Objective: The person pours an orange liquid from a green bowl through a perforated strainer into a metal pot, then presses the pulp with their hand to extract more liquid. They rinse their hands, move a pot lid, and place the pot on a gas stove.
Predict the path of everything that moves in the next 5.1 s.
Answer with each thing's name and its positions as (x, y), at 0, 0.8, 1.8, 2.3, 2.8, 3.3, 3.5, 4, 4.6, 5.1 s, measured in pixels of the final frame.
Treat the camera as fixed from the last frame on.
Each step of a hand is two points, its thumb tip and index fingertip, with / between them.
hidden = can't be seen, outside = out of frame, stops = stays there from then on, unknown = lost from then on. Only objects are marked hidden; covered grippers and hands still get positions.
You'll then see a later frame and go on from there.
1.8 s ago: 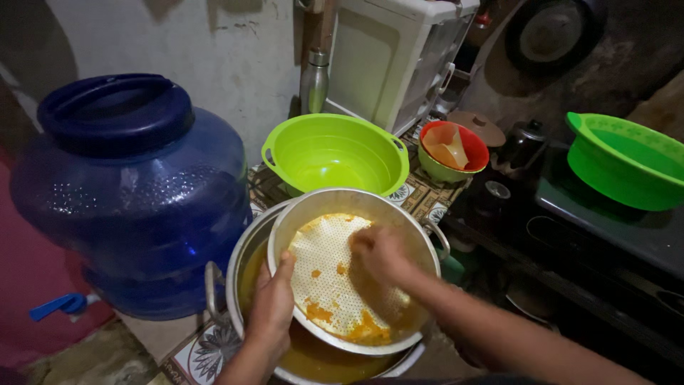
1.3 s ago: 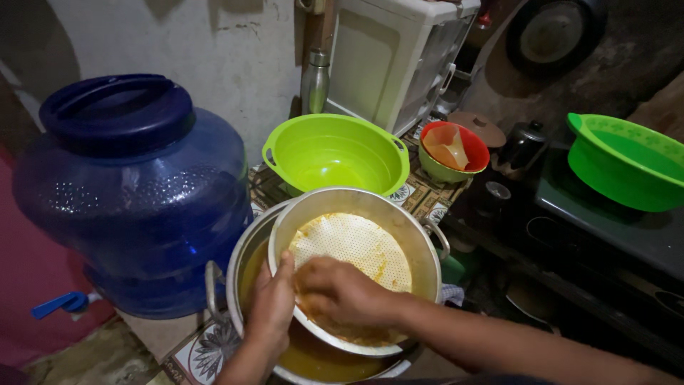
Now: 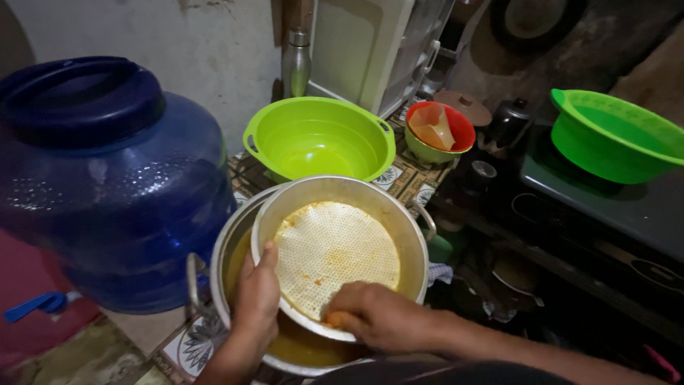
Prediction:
lump of orange pulp: (336, 319) (371, 308) (366, 252) (356, 263) (358, 265) (358, 267) (356, 268) (353, 254) (350, 236) (340, 240)
right hand: (334, 324)/(329, 320) (369, 310)/(367, 303) (362, 207)/(362, 234) (360, 211)/(355, 238) (364, 222)/(361, 241) (361, 232)/(363, 245) (359, 233)/(363, 243) (328, 235)/(342, 263) (358, 229)/(358, 223) (346, 240)/(346, 246)

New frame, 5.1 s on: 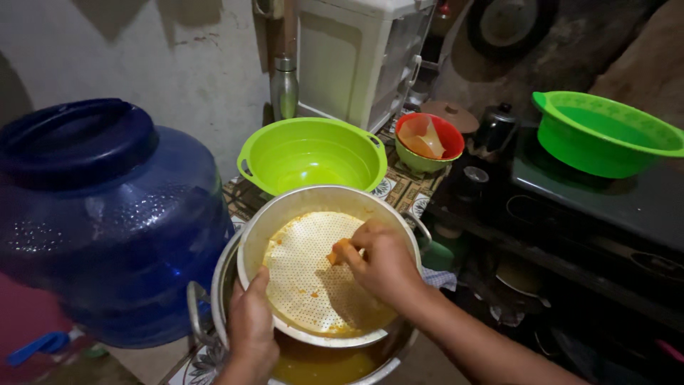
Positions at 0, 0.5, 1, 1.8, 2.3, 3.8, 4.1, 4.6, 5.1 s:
round perforated metal strainer: (328, 265) (319, 261) (331, 209) (370, 152) (353, 174) (381, 143) stops
red and green bowl with plastic scoop: (429, 141) (429, 141) (429, 141) (429, 141) (429, 141) (437, 148) (433, 152) (438, 142) (359, 137)
lump of orange pulp: (337, 255) (332, 248) (345, 199) hidden hidden (386, 148) (386, 148) (386, 148) hidden
left hand: (262, 268)/(264, 258) (257, 268)/(257, 253) (280, 224)/(275, 210) (469, 213)/(449, 201) (433, 194)/(424, 186) (407, 170)/(396, 163) (407, 182)/(391, 173) stops
right hand: (342, 253)/(342, 259) (358, 262)/(360, 233) (400, 206)/(392, 198) (415, 142)/(406, 147) (386, 150)/(379, 155) (455, 157)/(447, 157) (446, 165)/(442, 161) (468, 154)/(463, 155) (413, 136)/(405, 139)

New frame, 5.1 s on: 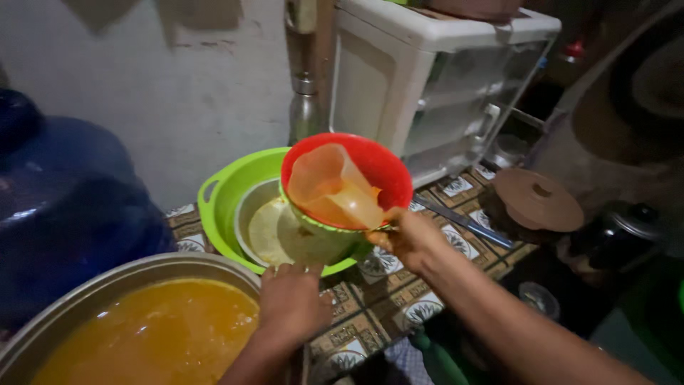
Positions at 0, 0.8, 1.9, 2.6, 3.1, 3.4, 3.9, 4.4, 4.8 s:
round perforated metal strainer: (271, 227) (271, 227) (266, 260) (338, 338) outside outside outside hidden hidden
lime green basin with slotted handles: (267, 210) (267, 210) (294, 224) (355, 226) (484, 324) outside outside hidden hidden
red and green bowl with plastic scoop: (346, 188) (300, 211) (297, 221) (364, 227) (487, 309) outside outside outside hidden
left hand: (329, 298)/(318, 264) (322, 294)/(313, 264) (205, 191)/(210, 199) (233, 162)/(242, 175) (345, 189)/(352, 194) (429, 231)/(428, 238) (588, 372)/(587, 370) outside outside
right hand: (384, 216)/(377, 215) (338, 228)/(333, 230) (379, 216)/(374, 219) (486, 219)/(475, 223) outside/(664, 361) outside unknown

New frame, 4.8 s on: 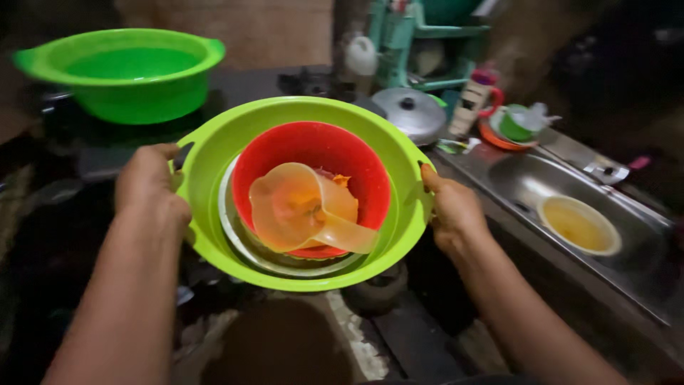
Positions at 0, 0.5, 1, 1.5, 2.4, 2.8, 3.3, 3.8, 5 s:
round perforated metal strainer: (273, 261) (331, 218) (374, 197) (403, 192) (457, 164) (476, 178) (473, 183) (477, 172) (547, 170)
lime green basin with slotted handles: (303, 194) (376, 173) (419, 152) (442, 147) (509, 130) (526, 151) (514, 154) (517, 144) (417, 177)
red and green bowl with plastic scoop: (311, 190) (388, 183) (410, 166) (422, 163) (498, 162) (509, 181) (486, 182) (483, 169) (474, 163)
left hand: (175, 145)/(180, 150) (287, 108)/(288, 118) (333, 100)/(335, 105) (365, 105)/(364, 109) (463, 77)/(460, 85) (483, 103)/(480, 110) (473, 119)/(471, 124) (477, 117)/(477, 122) (636, 145)/(635, 145)
right hand: (425, 167)/(415, 178) (495, 174)/(484, 179) (522, 148)/(510, 156) (533, 131)/(520, 136) (593, 138)/(584, 145) (600, 159)/(591, 167) (583, 152)/(573, 163) (584, 136)/(571, 145) outside

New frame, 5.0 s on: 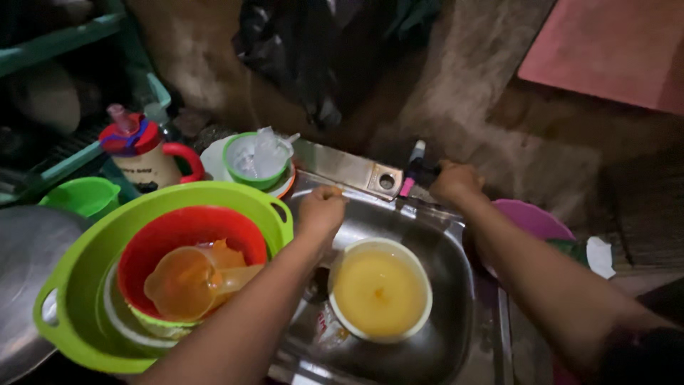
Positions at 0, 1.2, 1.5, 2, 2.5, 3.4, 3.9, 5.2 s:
left hand: (344, 200)/(345, 195) (393, 193)/(402, 205) (405, 195)/(414, 202) (419, 198)/(426, 201) (428, 198)/(435, 196) (427, 195)/(421, 194) (406, 225)/(408, 220) (276, 340)/(257, 279)
right hand: (437, 186)/(440, 164) (414, 197)/(408, 196) (420, 197)/(414, 196) (436, 192)/(427, 192) (440, 186)/(432, 193) (443, 198)/(442, 191) (419, 217)/(420, 208) (274, 313)/(256, 258)

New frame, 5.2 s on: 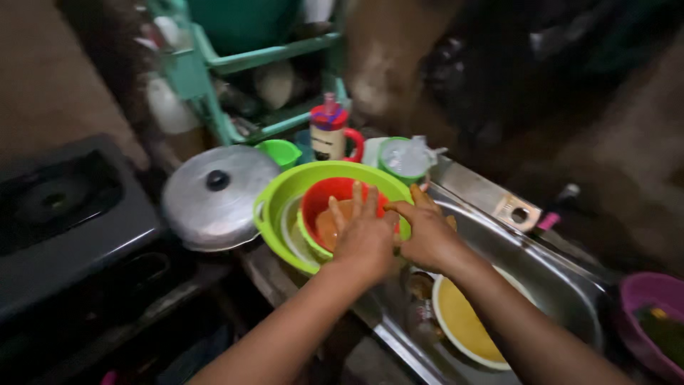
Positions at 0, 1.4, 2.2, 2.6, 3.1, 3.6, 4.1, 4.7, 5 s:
metal pot lid with black knob: (219, 195) (219, 195) (219, 195) (219, 195) (219, 195) (219, 195) (233, 195) (220, 169) (216, 160)
left hand: (394, 259)/(392, 213) outside outside outside outside outside outside (130, 199)/(132, 194) (132, 200)/(139, 198)
right hand: (392, 248)/(390, 205) outside (54, 200)/(55, 195) (66, 209)/(62, 206) (83, 184)/(81, 179) (253, 147)/(260, 132) (215, 185)/(220, 173) (231, 149)/(231, 139) (231, 142)/(230, 132)

